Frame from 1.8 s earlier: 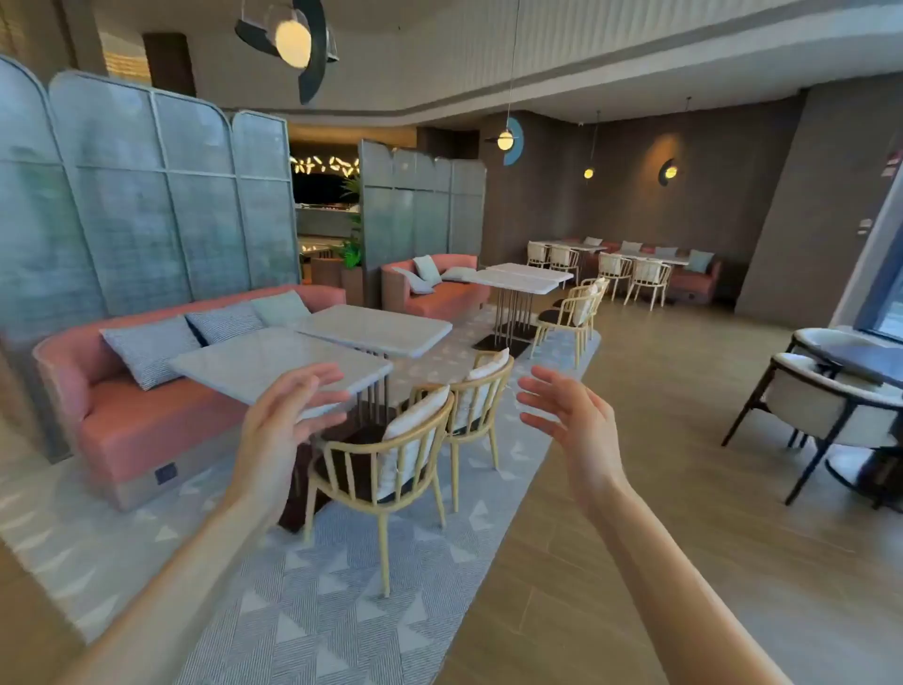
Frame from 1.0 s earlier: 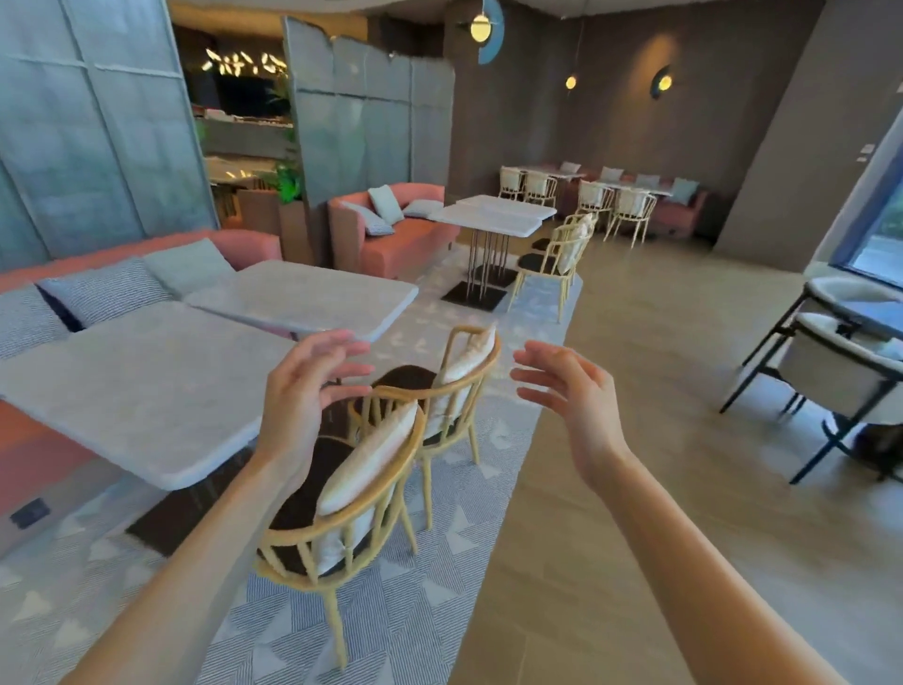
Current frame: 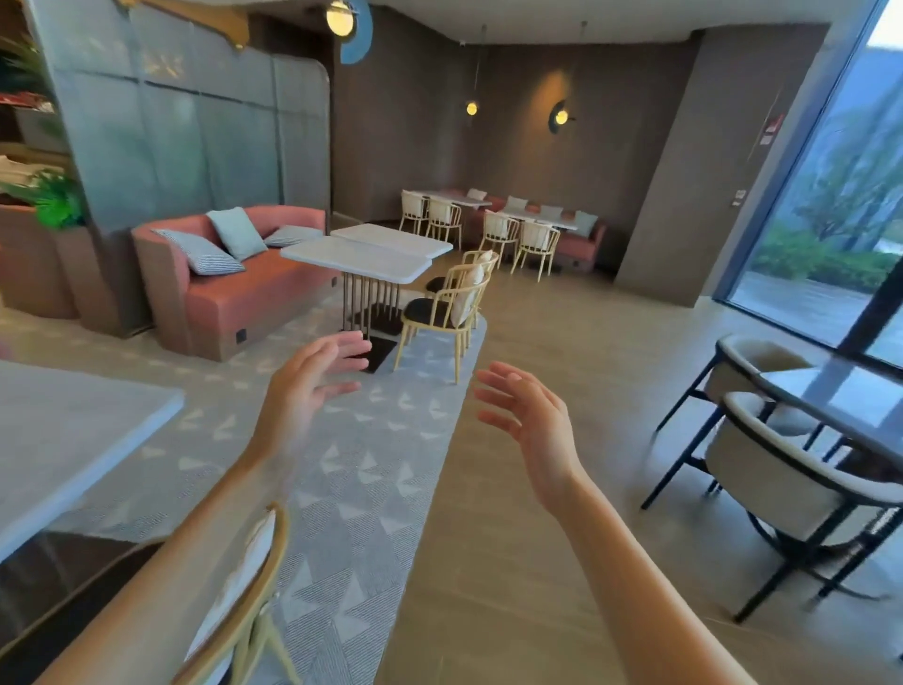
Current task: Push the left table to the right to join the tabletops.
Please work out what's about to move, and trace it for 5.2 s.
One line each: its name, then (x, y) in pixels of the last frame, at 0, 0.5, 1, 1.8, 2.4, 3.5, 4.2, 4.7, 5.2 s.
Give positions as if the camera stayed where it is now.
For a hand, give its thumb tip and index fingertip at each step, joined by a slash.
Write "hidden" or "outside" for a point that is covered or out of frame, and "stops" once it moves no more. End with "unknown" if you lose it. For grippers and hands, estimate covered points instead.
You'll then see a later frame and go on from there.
gray marble-top pedestal table: (63, 438) (63, 438) (63, 438) (63, 438) (63, 438) (63, 438) outside outside outside
left hand: (332, 344)/(363, 336) (445, 260)/(458, 259) (322, 218)/(321, 219) (183, 197)/(170, 202) (114, 224)/(104, 223) (157, 369)/(151, 384) (154, 389)/(145, 407) (153, 387)/(147, 408) (152, 405)/(139, 422)
right hand: (509, 374)/(488, 363) (527, 271)/(514, 269) (380, 222)/(369, 223) (208, 200)/(201, 202) (113, 207)/(110, 208) (134, 363)/(123, 378) (139, 389)/(114, 400) (140, 392)/(116, 403) (137, 402)/(111, 415)

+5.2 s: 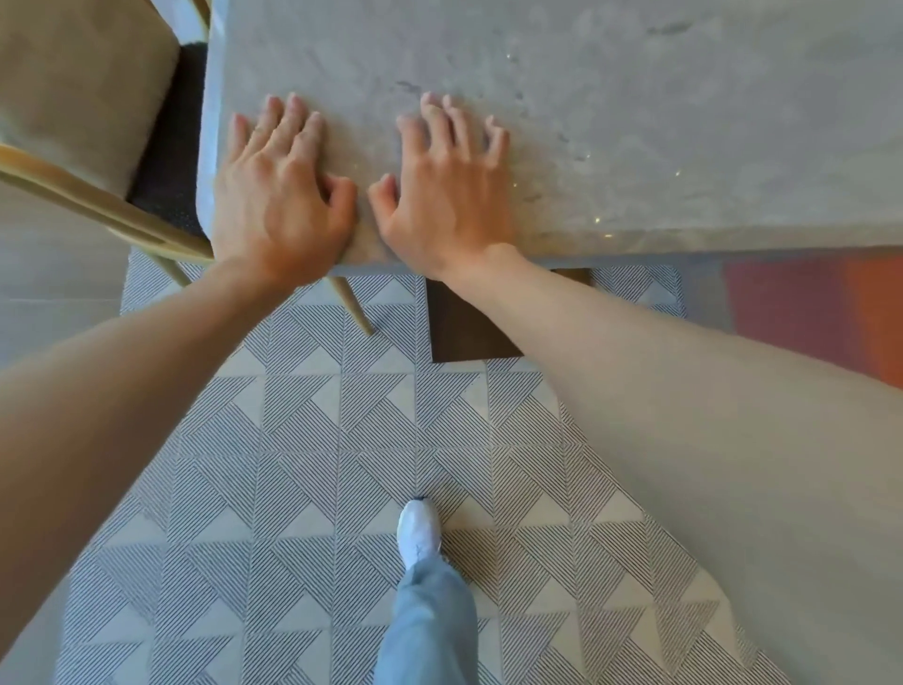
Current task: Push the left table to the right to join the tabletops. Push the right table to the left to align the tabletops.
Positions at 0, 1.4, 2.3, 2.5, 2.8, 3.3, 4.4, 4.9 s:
gray marble-top pedestal table: (593, 92) (582, 64) (582, 64) (582, 64) (582, 64) (582, 64) (582, 64) (624, 39)
left hand: (332, 173)/(306, 114) (359, 35)/(378, 68) unknown
right hand: (391, 173)/(411, 123) (371, 55)/(374, 78) unknown

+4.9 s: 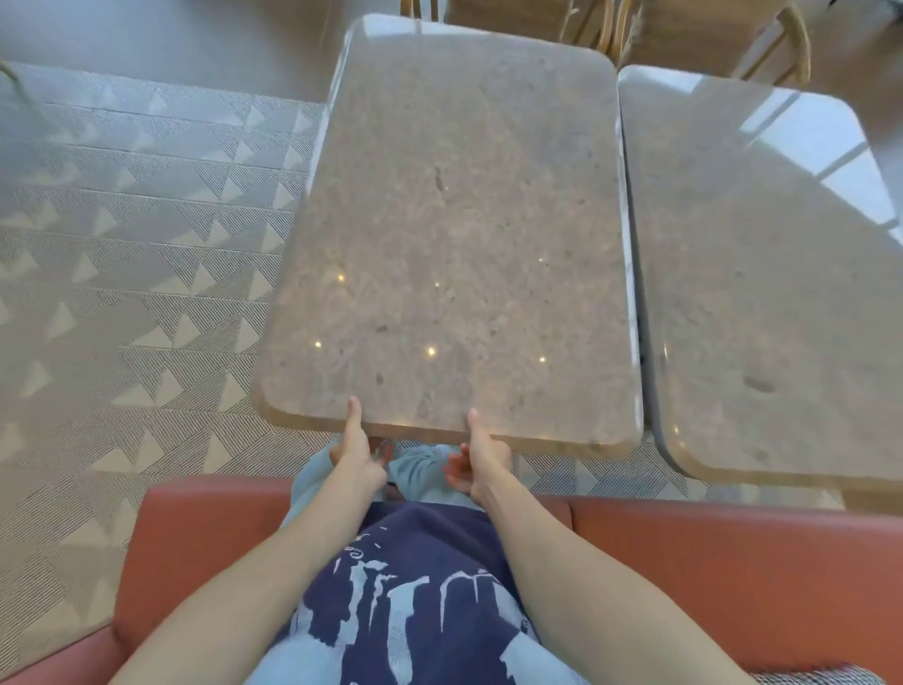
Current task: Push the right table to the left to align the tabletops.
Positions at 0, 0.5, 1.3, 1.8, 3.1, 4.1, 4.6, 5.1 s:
gray marble-top pedestal table: (466, 219) (464, 219) (467, 225) (466, 233) (481, 233) (481, 233) (481, 233) (494, 226)
left hand: (361, 394)/(374, 420) (351, 400)/(369, 407) (364, 417)/(376, 421) (369, 429)/(384, 428) (418, 180)/(441, 186) outside outside/(229, 6) (366, 73)/(380, 74)
right hand: (468, 414)/(456, 447) (486, 422)/(468, 426) (493, 437)/(481, 439) (500, 446)/(485, 446) (520, 172)/(492, 175) outside (284, 29)/(276, 36) (371, 80)/(393, 88)

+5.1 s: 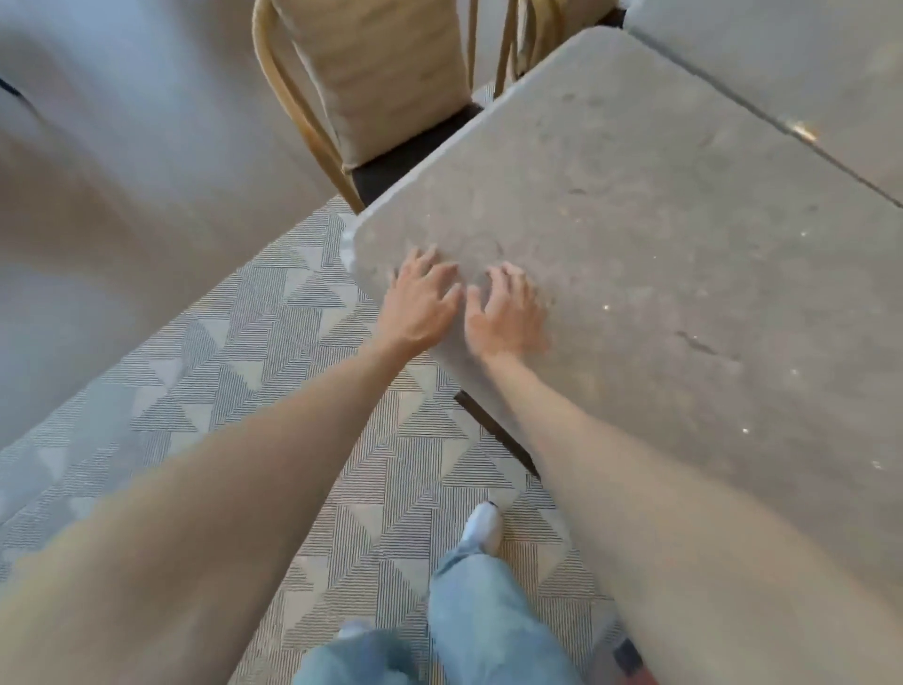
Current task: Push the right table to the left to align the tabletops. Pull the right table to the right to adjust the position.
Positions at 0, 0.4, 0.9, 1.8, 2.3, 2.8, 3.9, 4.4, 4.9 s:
gray marble-top pedestal table: (691, 304) (713, 322) (709, 321) (723, 353) (723, 353) (723, 353) (723, 353) hidden hidden
left hand: (455, 284)/(451, 264) (451, 268)/(457, 230) (447, 258)/(458, 220) (455, 243)/(464, 220) outside unknown
right hand: (475, 288)/(491, 269) (459, 295)/(499, 272) (454, 282)/(494, 263) (455, 272)/(489, 263) (603, 7)/(593, 40) unknown

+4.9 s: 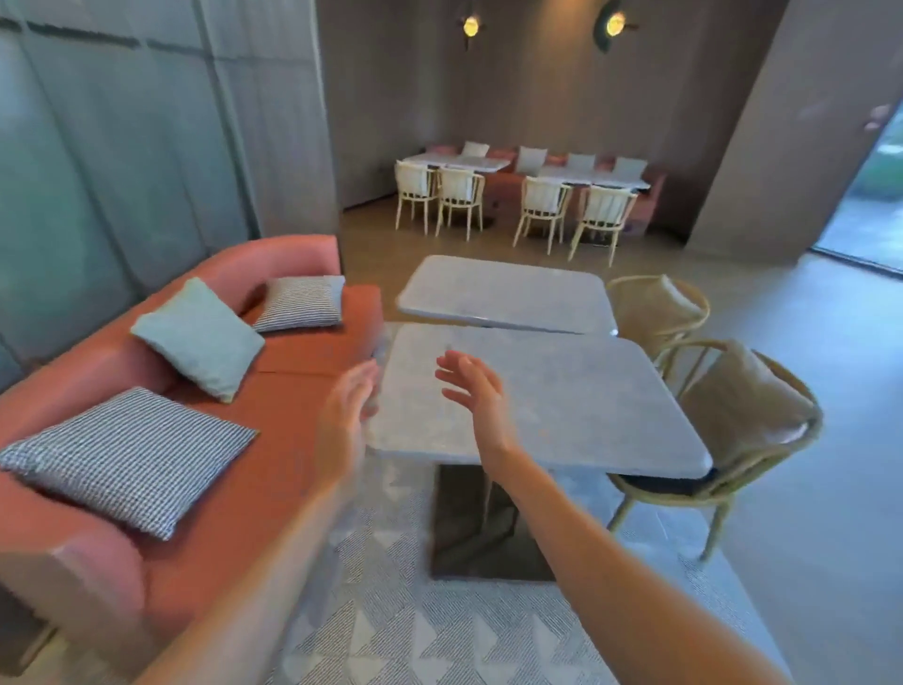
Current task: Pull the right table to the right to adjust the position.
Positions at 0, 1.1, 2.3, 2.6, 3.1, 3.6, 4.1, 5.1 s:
left hand: (360, 386)/(374, 369) outside (854, 184)/(845, 184) (810, 160)/(803, 160) (716, 155)/(713, 156) (636, 158)/(635, 157) (582, 167)/(578, 166) (505, 197)/(501, 199)
right hand: (454, 367)/(435, 363) outside (879, 184)/(864, 184) (831, 165)/(819, 166) (734, 152)/(727, 154) (633, 155)/(629, 157) (570, 157)/(572, 159) (472, 188)/(473, 193)

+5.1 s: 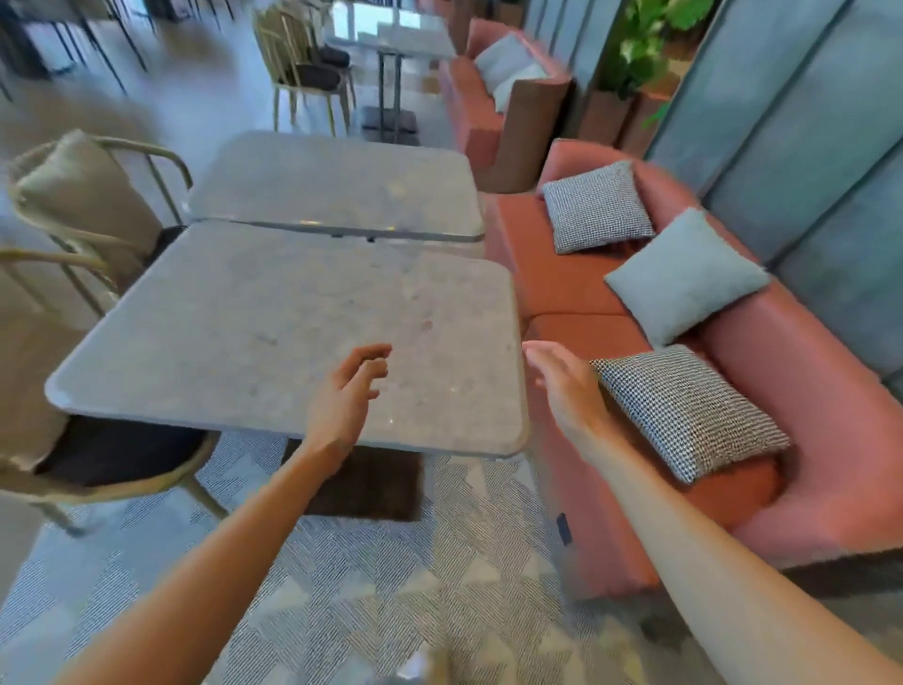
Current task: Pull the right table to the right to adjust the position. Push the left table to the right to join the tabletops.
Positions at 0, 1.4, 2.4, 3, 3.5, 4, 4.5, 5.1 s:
gray marble-top pedestal table: (303, 332) (355, 340) (372, 330) (375, 327) (346, 320) (343, 317) (343, 317) (317, 312)
left hand: (379, 361)/(396, 351) (429, 403)/(414, 382) (458, 377)/(437, 360) (465, 372)/(442, 356) (446, 352)/(435, 336) (186, 346)/(218, 353) (28, 347)/(60, 356) (132, 379)/(134, 357)
right hand: (529, 349)/(516, 352) (477, 418)/(482, 394) (503, 385)/(500, 366) (508, 377)/(504, 359) (497, 367)/(499, 354) (328, 338)/(338, 333) (112, 340)/(146, 336) (142, 385)/(177, 364)

